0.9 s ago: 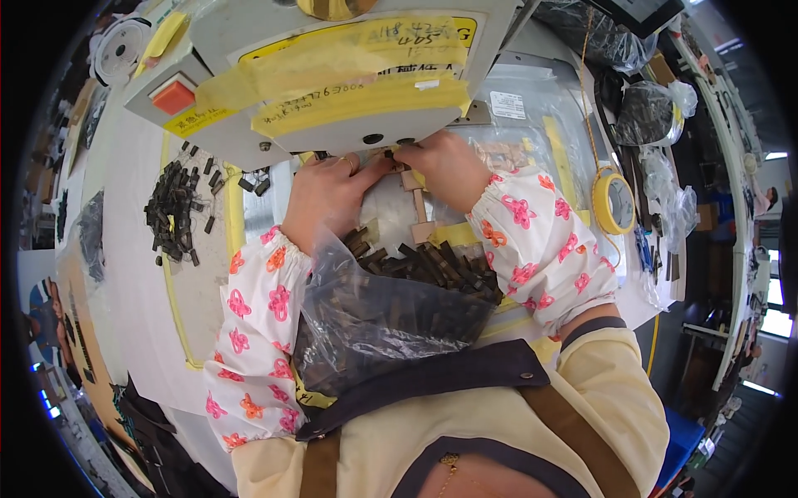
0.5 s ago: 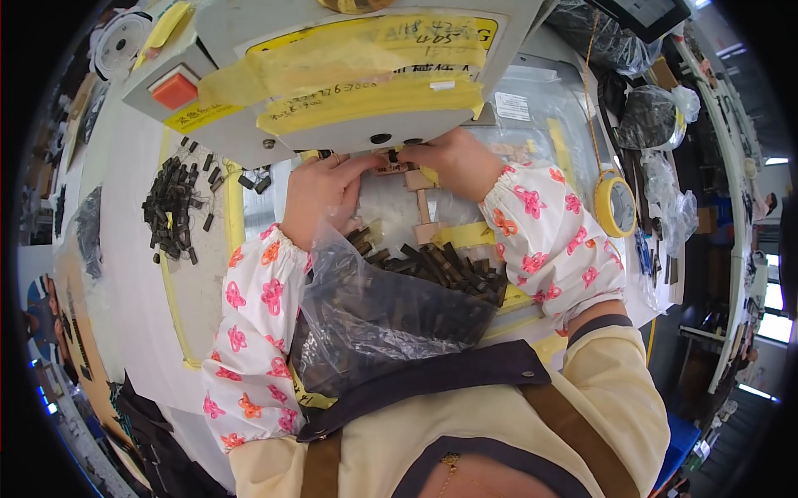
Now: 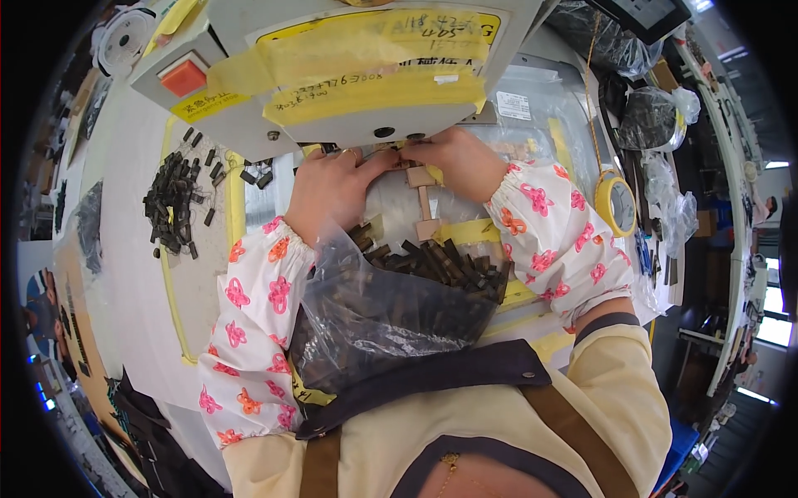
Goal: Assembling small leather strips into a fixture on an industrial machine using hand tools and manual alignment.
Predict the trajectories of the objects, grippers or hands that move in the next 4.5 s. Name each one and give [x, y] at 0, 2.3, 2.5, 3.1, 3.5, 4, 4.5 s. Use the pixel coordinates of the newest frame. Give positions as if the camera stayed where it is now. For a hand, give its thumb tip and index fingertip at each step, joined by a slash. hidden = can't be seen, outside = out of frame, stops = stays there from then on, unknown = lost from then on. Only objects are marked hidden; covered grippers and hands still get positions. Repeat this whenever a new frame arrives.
small dark leather strip: hidden hidden hidden [399, 191] [405, 157] [410, 152] [407, 150]
left hand: [364, 177]/[396, 157] [299, 155]/[301, 141] [373, 157]/[375, 141] [367, 149]/[369, 144] [366, 158]/[371, 150] [364, 164]/[379, 153] [360, 165]/[380, 157]
right hand: [424, 165]/[407, 158] [405, 241]/[397, 230] [388, 248]/[381, 243] [410, 202]/[423, 199] [427, 160]/[423, 156] [435, 155]/[426, 146] [442, 154]/[429, 145]

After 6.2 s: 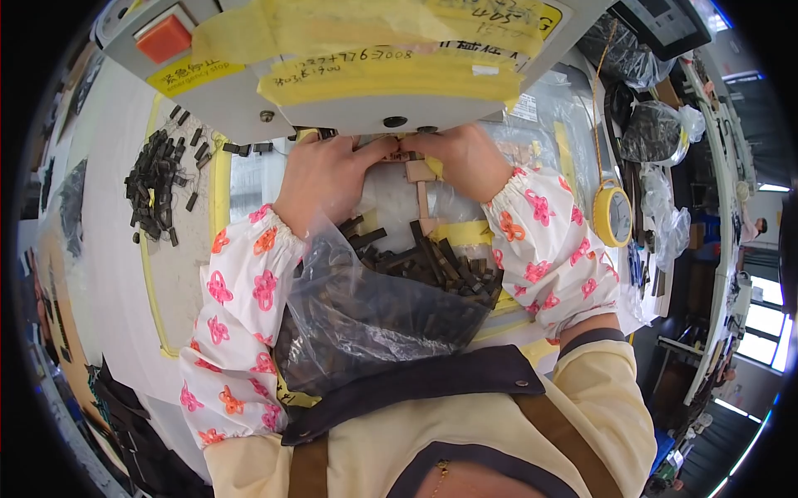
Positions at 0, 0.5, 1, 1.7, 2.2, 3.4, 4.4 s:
small dark leather strip: [399, 143] [391, 139] [388, 136] [362, 137] [341, 139] hidden hidden
left hand: [360, 163]/[388, 145] [342, 158]/[372, 136] [342, 159]/[370, 133] [322, 155]/[342, 132] [301, 141]/[303, 123] [354, 143]/[355, 128] [357, 162]/[379, 148]
right hand: [426, 155]/[407, 144] [423, 147]/[404, 140] [423, 142]/[401, 136] [416, 155]/[402, 145] [395, 239]/[391, 233] [436, 150]/[427, 142] [426, 154]/[409, 148]

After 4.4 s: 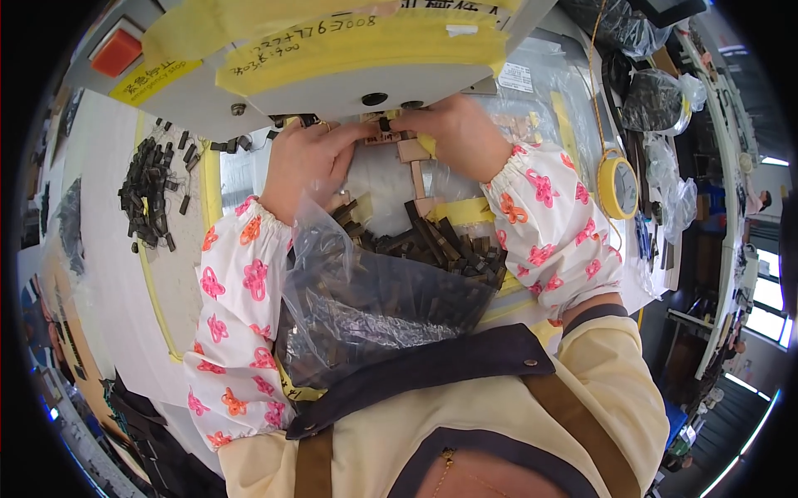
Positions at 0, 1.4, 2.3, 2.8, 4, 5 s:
small dark leather strip: [384, 124] [380, 116] [347, 121] [327, 125] hidden hidden
left hand: [348, 145]/[369, 130] [331, 146]/[354, 119] [319, 135]/[335, 115] [304, 139]/[311, 115] [339, 129]/[348, 117] [346, 143]/[366, 132]
right hand: [420, 132]/[402, 127] [412, 124]/[393, 121] [418, 136]/[397, 133] [425, 208]/[412, 210] [425, 126]/[410, 113] [418, 135]/[398, 127]

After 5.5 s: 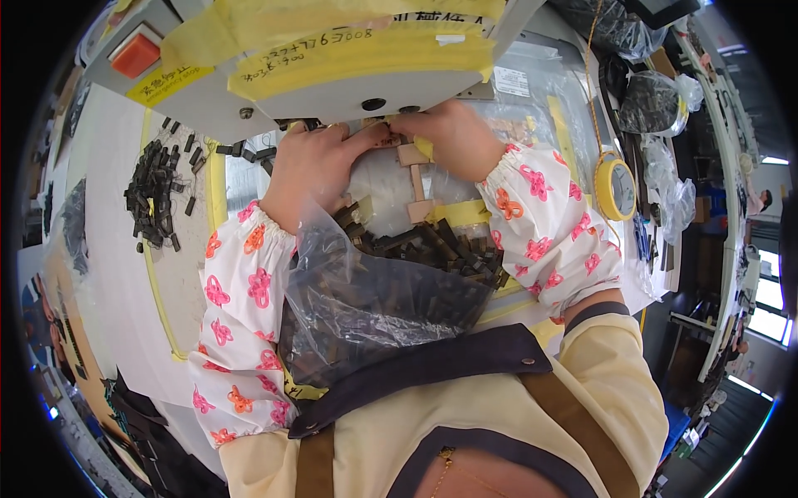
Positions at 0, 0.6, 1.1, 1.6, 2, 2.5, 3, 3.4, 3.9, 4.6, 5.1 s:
small dark leather strip: hidden hidden hidden hidden hidden hidden hidden [401, 175] [395, 129] [402, 133] [385, 129]
left hand: [350, 156]/[389, 131] [352, 167]/[376, 138] [344, 158]/[366, 130] [335, 143]/[364, 127] [338, 140]/[361, 123] [305, 137]/[317, 123] [347, 147]/[359, 121] [347, 127]/[347, 112] [329, 142]/[335, 129] [360, 148]/[389, 130] [344, 147]/[366, 137]
right hand: [418, 138]/[400, 129] [412, 143]/[405, 136] [419, 137]/[403, 133] [417, 131]/[392, 131] [423, 128]/[393, 124] [428, 151]/[413, 147] [435, 234]/[418, 230] [443, 178]/[441, 169] [436, 140]/[426, 133] [424, 133]/[412, 125] [421, 138]/[400, 130]

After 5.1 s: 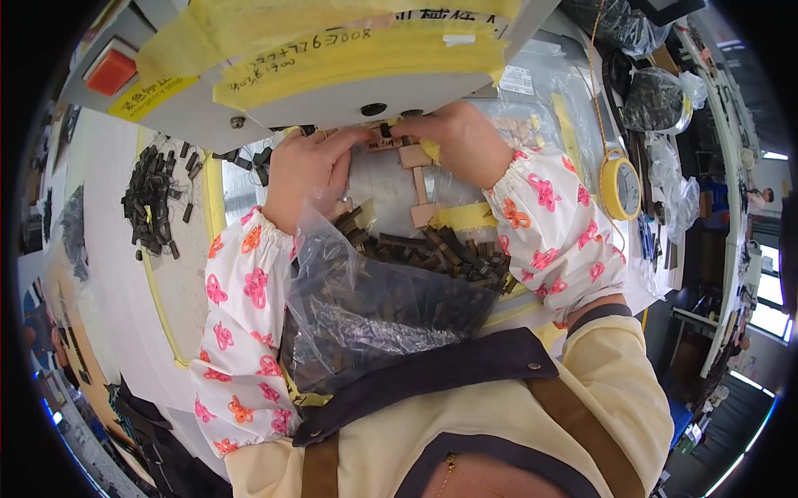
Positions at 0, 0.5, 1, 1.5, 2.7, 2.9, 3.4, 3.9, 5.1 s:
small dark leather strip: hidden hidden hidden hidden hidden hidden [414, 121] [395, 151] [391, 126]
left hand: [343, 150]/[365, 139] [351, 156]/[386, 133] [332, 144]/[361, 127] [332, 142]/[359, 126] [307, 140]/[313, 118] [352, 142]/[360, 120] [314, 145]/[338, 115] [347, 141]/[365, 127] [354, 150]/[380, 137]
right hand: [422, 139]/[400, 131] [411, 138]/[402, 132] [417, 126]/[401, 123] [416, 125]/[400, 123] [418, 243]/[414, 232] [416, 247]/[413, 238] [431, 138]/[431, 123] [431, 143]/[424, 132] [415, 135]/[397, 126]

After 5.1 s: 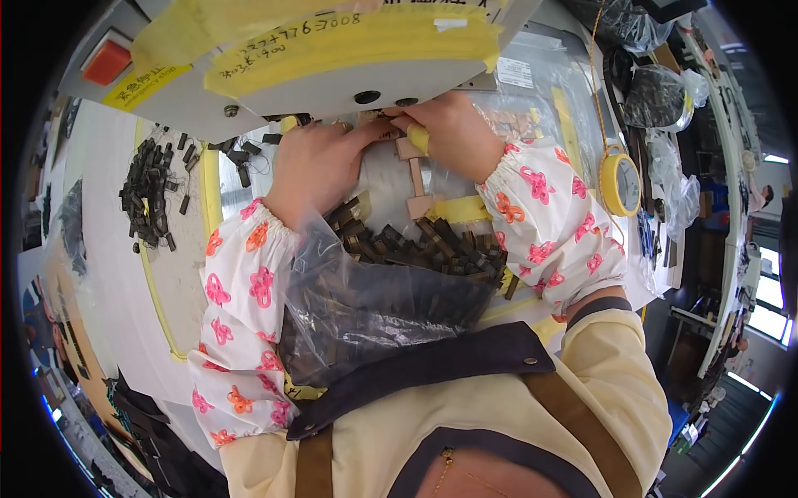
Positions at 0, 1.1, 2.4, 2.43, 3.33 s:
left hand: [351, 142]/[376, 129] [341, 141]/[365, 122] [331, 137]/[363, 118] [331, 137]/[362, 118] [334, 134]/[355, 119]

